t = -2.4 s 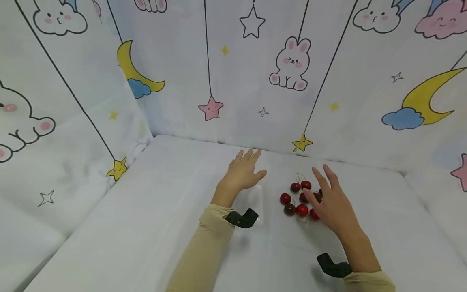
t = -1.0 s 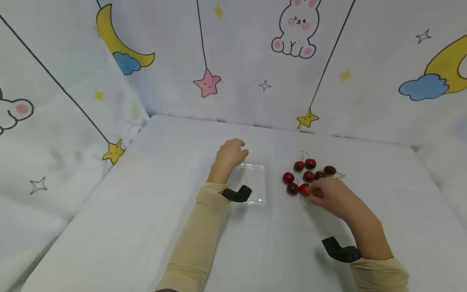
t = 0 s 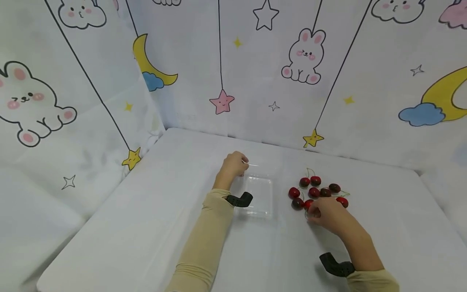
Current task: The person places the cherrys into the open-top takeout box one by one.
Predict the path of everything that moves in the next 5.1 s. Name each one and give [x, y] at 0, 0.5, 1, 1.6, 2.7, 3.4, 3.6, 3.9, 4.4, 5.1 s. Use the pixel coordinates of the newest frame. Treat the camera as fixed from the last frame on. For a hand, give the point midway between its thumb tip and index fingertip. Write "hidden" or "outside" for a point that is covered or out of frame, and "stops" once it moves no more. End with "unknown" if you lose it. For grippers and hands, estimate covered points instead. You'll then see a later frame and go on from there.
bright red cherry pair: [310, 206] [310, 206] [310, 206] [312, 203] [313, 202] [318, 196] [316, 193] [310, 189] [304, 187] [288, 187]
right hand: [310, 221] [311, 220] [311, 219] [312, 220] [317, 211] [324, 200] [323, 197] [319, 195] [313, 192] [300, 193]

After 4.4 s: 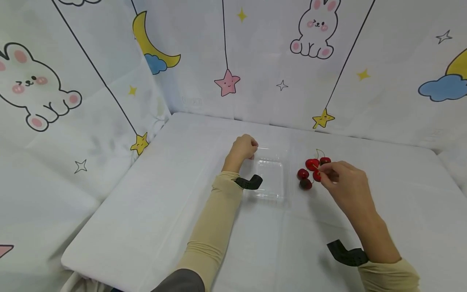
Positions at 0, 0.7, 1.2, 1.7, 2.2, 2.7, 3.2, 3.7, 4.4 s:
bright red cherry pair: [314, 170] [298, 170] [294, 171] [295, 172] [292, 180] [290, 182] [288, 185] stops
right hand: [323, 175] [310, 176] [307, 177] [306, 179] [301, 183] [299, 186] [296, 188] stops

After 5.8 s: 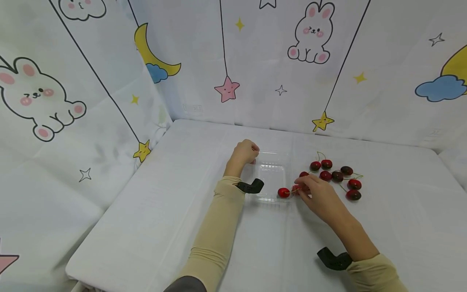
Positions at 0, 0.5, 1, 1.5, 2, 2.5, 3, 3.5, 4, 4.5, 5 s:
bright red cherry pair: [289, 191] [287, 192] [288, 192] [288, 192] [288, 193] [289, 192] [289, 191] [291, 188] [293, 185] [294, 183] [297, 180]
right hand: [300, 189] [299, 191] [299, 192] [297, 193] [298, 192] [298, 192] [300, 191] [301, 189] [305, 186] [305, 184] [306, 182]

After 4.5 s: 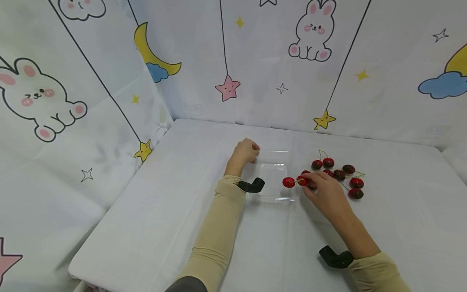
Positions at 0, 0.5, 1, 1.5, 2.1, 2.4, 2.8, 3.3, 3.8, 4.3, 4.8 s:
bright red cherry pair: [296, 182] [298, 179] [298, 179] [295, 179] [289, 182] [286, 186] [284, 188] [280, 190] stops
right hand: [306, 183] [308, 181] [306, 180] [303, 181] [297, 184] [294, 186] [292, 188] [289, 191] stops

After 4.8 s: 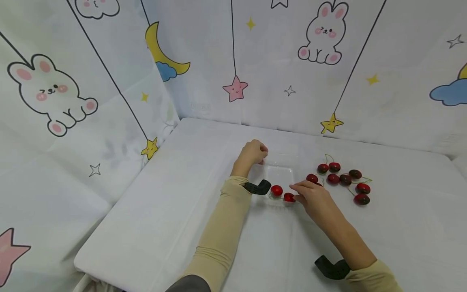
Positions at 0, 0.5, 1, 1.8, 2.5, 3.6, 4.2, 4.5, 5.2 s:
right hand: [295, 194] [299, 192] [306, 188] [329, 182] [330, 186] [323, 190] stops

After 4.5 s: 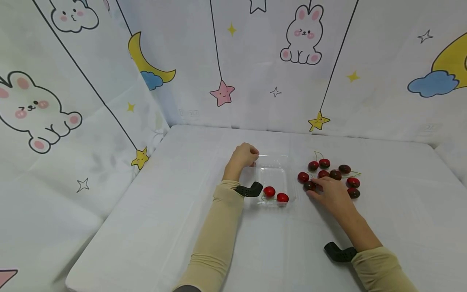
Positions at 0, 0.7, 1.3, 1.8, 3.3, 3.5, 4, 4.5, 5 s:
right hand: [313, 187] [314, 187] [316, 186] [315, 186] [313, 182] [312, 182] [310, 181] [308, 181] [305, 182]

